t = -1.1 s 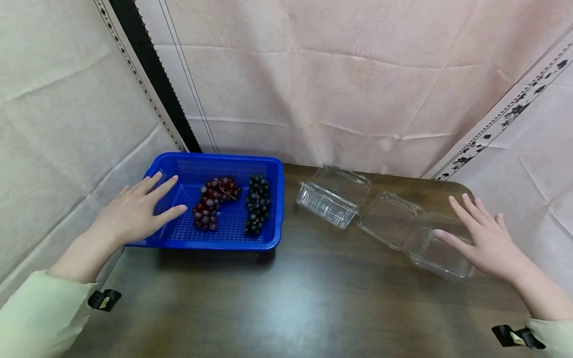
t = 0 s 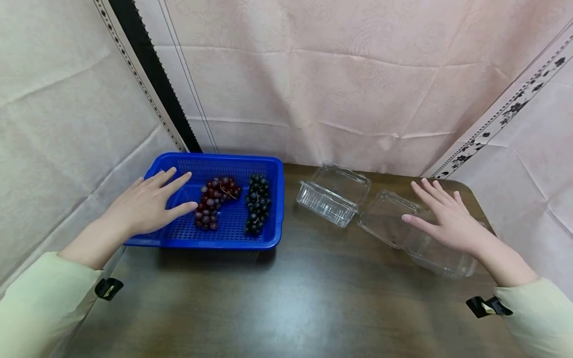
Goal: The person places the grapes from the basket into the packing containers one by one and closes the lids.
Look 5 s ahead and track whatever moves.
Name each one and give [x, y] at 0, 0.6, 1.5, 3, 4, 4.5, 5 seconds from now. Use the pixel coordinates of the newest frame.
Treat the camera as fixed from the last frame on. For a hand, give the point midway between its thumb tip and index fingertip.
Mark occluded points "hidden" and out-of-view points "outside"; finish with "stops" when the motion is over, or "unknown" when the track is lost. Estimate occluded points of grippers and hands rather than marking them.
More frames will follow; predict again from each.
clear plastic clamshell container: [333, 196] [333, 196] [333, 196] [328, 201] [328, 206] stops
left hand: [191, 190] [195, 187] [195, 183] [202, 186] [203, 188] [201, 181] [201, 176]
right hand: [407, 201] [385, 197] [366, 201] [349, 220] [353, 221] [356, 223] [358, 224]

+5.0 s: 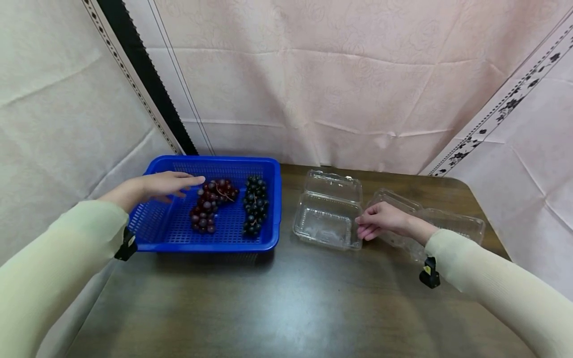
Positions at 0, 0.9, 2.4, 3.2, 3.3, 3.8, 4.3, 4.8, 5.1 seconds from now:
bunch of red grapes: [210, 201] [210, 201] [210, 201] [216, 202] [218, 202] [219, 201] [221, 199] [217, 192] [214, 182]
left hand: [197, 179] [201, 178] [212, 190] [214, 194] [215, 193] [213, 196] [213, 192] [209, 185] [207, 176]

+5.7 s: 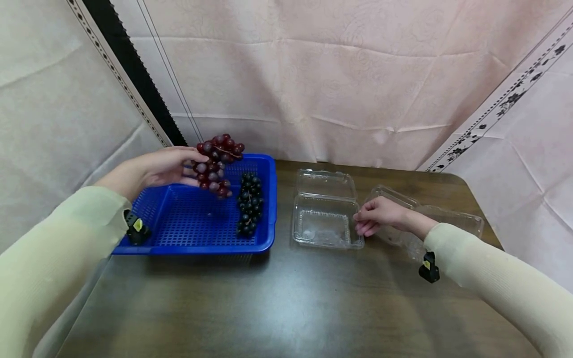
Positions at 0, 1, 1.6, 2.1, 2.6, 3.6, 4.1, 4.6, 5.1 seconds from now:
bunch of red grapes: [215, 164] [253, 151] [289, 156] [312, 173] [320, 196] [328, 211] [326, 214] stops
left hand: [206, 159] [244, 145] [279, 151] [302, 169] [313, 190] [321, 209] [321, 214] [320, 213] [312, 215]

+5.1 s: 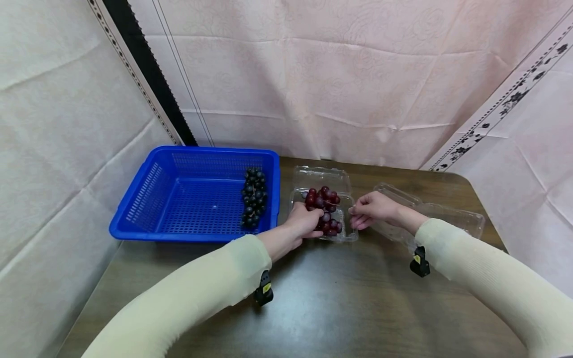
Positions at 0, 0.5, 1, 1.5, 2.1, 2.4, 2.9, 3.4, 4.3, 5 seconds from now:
left hand: [314, 209] [309, 215] [309, 211] [311, 213] [307, 224] [302, 230] [294, 238] [298, 239] stops
right hand: [350, 213] [349, 214] [350, 214] [352, 215] [352, 214] [352, 215] [353, 217] [354, 218] [355, 196] [351, 179]

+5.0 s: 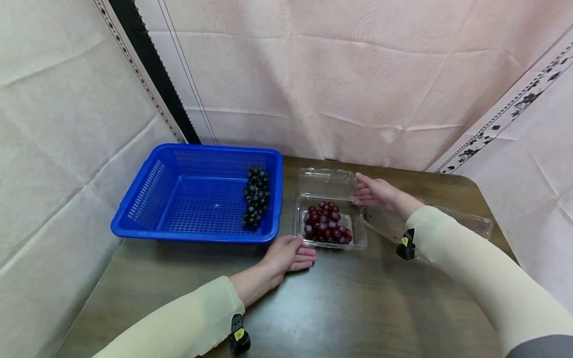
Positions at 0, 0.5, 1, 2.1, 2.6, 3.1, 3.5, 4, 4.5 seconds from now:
clear plastic clamshell container: [329, 209] [331, 202] [332, 200] [331, 217] stops
right hand: [355, 180] [360, 170] [361, 165] [351, 190] [347, 201] [346, 209] stops

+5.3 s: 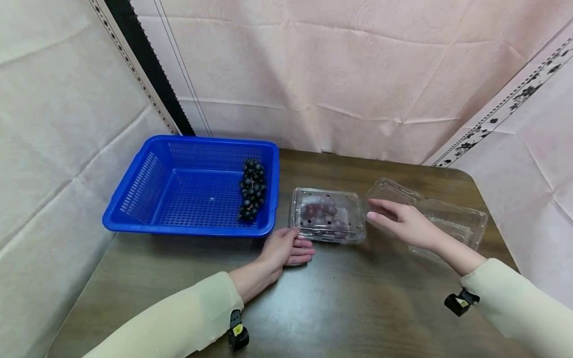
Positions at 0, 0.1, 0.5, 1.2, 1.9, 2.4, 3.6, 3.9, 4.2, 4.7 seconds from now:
left hand: [299, 232] [299, 232] [299, 232] [298, 231] [299, 231] [305, 239] [324, 221] [318, 203] [304, 186] [282, 168]
right hand: [369, 208] [370, 212] [367, 233] [356, 241] [355, 243] [355, 242] [383, 228] [399, 212] [425, 202] [454, 198]

